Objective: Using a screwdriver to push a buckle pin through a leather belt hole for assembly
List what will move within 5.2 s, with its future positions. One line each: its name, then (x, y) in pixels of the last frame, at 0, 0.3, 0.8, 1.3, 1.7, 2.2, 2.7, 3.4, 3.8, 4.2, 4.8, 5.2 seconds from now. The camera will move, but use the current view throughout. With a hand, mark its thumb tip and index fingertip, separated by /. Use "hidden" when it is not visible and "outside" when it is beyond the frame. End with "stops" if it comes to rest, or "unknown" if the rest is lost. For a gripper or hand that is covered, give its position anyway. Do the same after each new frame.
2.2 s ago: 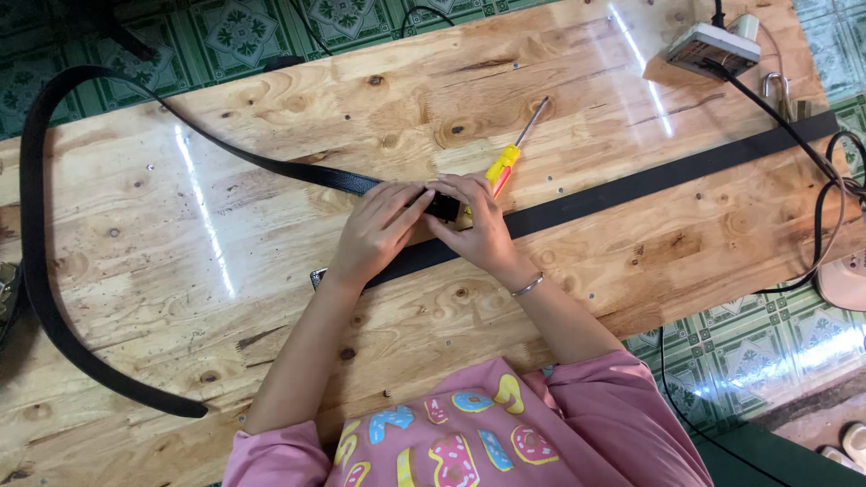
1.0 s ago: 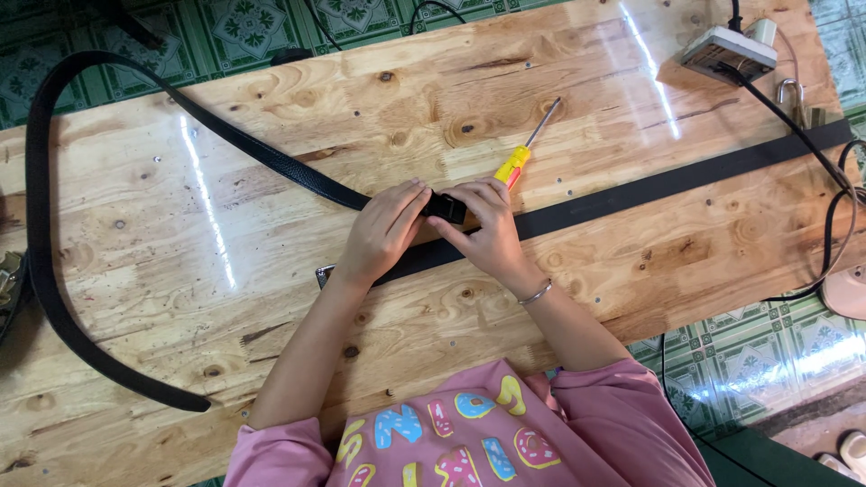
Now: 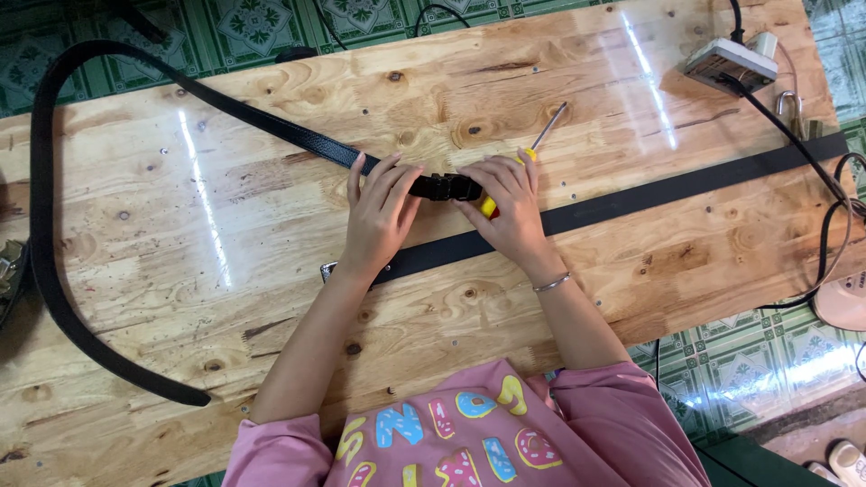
yellow and red screwdriver: (529, 156) (529, 156) (529, 156) (529, 156) (529, 156) (531, 162) (530, 161) (529, 162) (513, 160) (525, 153) (543, 144) (532, 140)
left hand: (420, 187)/(422, 165) (426, 191)/(425, 173) (432, 193)/(423, 172) (434, 192)/(431, 167) (418, 188)/(421, 160) (406, 183)/(412, 154) (406, 182)/(410, 155) (339, 160)/(339, 135) (260, 197)/(250, 171) (383, 295)/(368, 258) (364, 284)/(354, 247) (363, 283)/(350, 249)
right hand: (454, 202)/(459, 168) (467, 196)/(470, 161) (467, 198)/(473, 158) (467, 201)/(474, 172) (467, 198)/(479, 172) (467, 200)/(478, 175) (471, 212)/(485, 176) (464, 207)/(478, 174) (481, 223)/(510, 167) (501, 211)/(504, 172) (500, 179)/(500, 170) (514, 180)/(517, 181)

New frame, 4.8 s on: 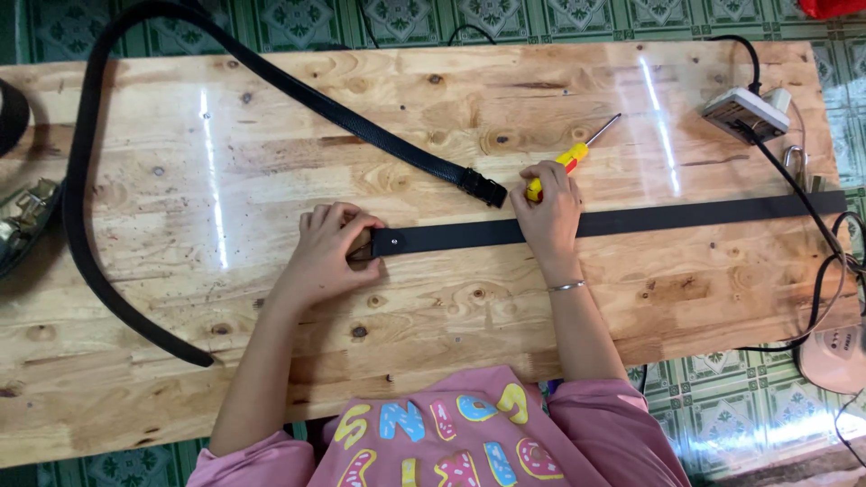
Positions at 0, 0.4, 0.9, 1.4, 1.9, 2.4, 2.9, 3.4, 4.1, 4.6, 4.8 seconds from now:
yellow and red screwdriver: (575, 154) (577, 142) (443, 262) (450, 268) (440, 258) (375, 232) (379, 230) (379, 213) (372, 225) (382, 229) (384, 236)
left hand: (384, 267)/(379, 230) (384, 266)/(376, 232) (377, 269)/(372, 231) (378, 266)/(370, 236) (376, 265)/(369, 243) (374, 268)/(368, 241) (377, 264)/(374, 245) (376, 265)/(372, 244) (376, 266)/(373, 245) (397, 258)/(392, 241) (395, 254)/(392, 240)
right hand: (524, 187)/(526, 178) (543, 185)/(546, 186) (472, 309)/(487, 269) (481, 308)/(504, 272) (470, 287)/(482, 259) (382, 247)/(361, 215) (390, 241)/(362, 220) (362, 230)/(361, 196) (381, 230)/(356, 208) (376, 239)/(366, 211) (379, 248)/(371, 226)

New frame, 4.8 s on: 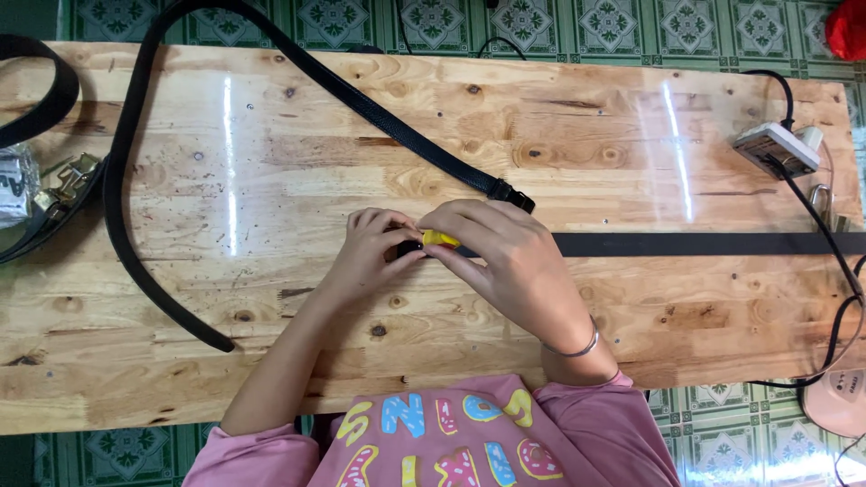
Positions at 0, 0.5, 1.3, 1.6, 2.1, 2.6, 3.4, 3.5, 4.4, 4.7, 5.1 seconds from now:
yellow and red screwdriver: (437, 238) (442, 247) (449, 250) (450, 253) (445, 237) (438, 232) (428, 235) (436, 231) (446, 231) (447, 225) (451, 218)
right hand: (426, 249)/(421, 227) (436, 256)/(422, 241) (448, 260)/(435, 240) (445, 265)/(435, 244) (444, 250)/(422, 224) (419, 244)/(414, 213) (410, 256)/(420, 216) (436, 249)/(421, 216) (425, 241)/(427, 207) (435, 236)/(432, 199) (422, 225)/(430, 186)

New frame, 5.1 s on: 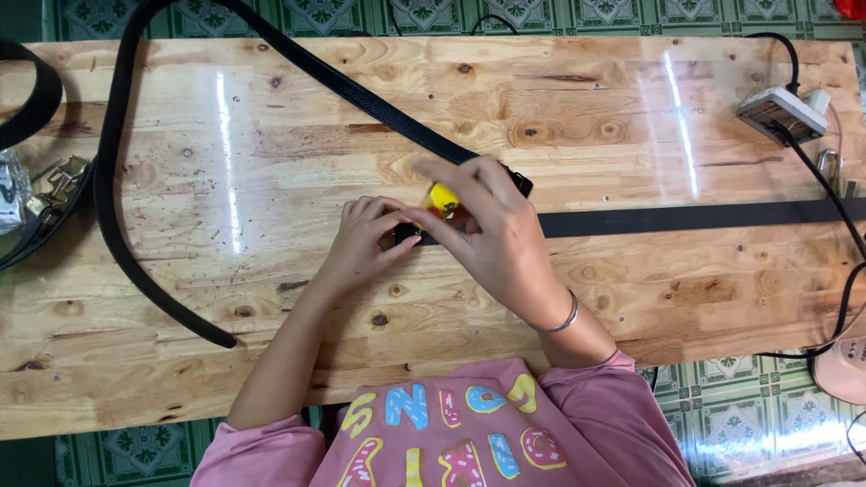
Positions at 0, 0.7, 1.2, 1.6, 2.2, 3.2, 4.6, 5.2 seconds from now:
yellow and red screwdriver: (441, 200) (418, 223) (432, 211) (442, 208) (439, 212) (440, 207) (498, 234) (500, 202)
left hand: (419, 241)/(411, 225) (410, 247)/(406, 232) (411, 246)/(406, 229) (421, 244)/(415, 227) (406, 256)/(404, 219) (418, 241)/(415, 226) (360, 191)/(358, 185) (419, 253)/(414, 214)
right hand: (412, 210)/(417, 168) (405, 245)/(416, 206) (427, 220)/(415, 188) (442, 221)/(415, 185) (408, 234)/(421, 198) (419, 225)/(424, 182) (499, 245)/(483, 218) (489, 214)/(486, 190)

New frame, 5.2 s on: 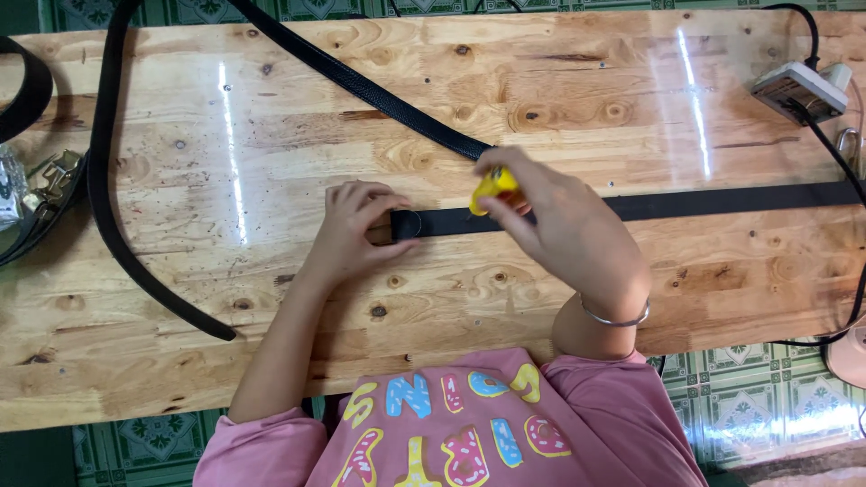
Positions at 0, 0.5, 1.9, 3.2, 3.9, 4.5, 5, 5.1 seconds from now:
yellow and red screwdriver: (492, 191) (509, 167) (446, 210) (448, 206) (448, 215) stops
left hand: (415, 243)/(409, 203) (418, 242)/(418, 212) (355, 193)/(352, 181) (416, 228)/(414, 226) stops
right hand: (481, 204)/(478, 178) (507, 152)/(525, 125) (440, 228)/(441, 195) (440, 225)/(441, 186) (444, 237)/(438, 198) (449, 232)/(441, 197) (443, 230)/(437, 190) (442, 230)/(437, 194)

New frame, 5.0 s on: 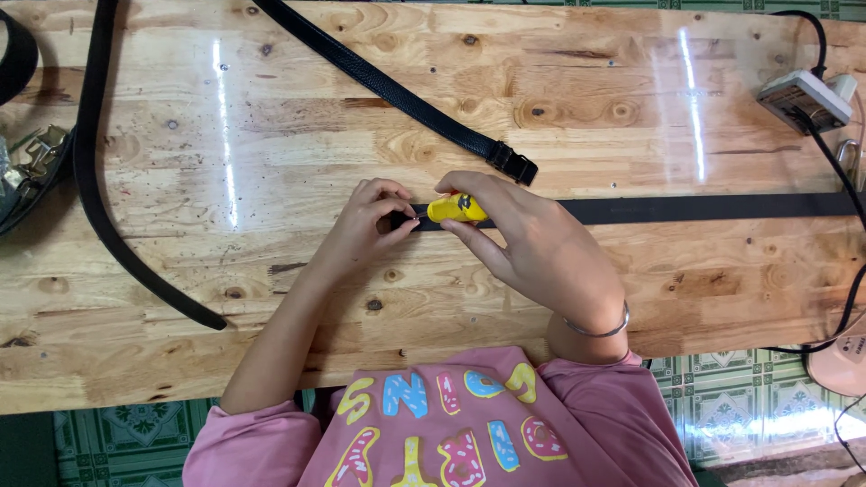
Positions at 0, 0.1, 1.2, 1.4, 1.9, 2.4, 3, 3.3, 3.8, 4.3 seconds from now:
yellow and red screwdriver: (451, 208) (449, 209) (444, 214) (440, 193) (432, 200) (434, 198) (430, 188) (429, 195) (432, 192) (426, 204)
right hand: (449, 228)/(444, 187) (449, 228)/(444, 191) (441, 236)/(440, 192) (431, 204)/(430, 167) (418, 218)/(411, 170) (434, 210)/(414, 145) (420, 211)/(412, 129) (409, 215)/(401, 155) (436, 209)/(420, 139) (419, 224)/(399, 162)

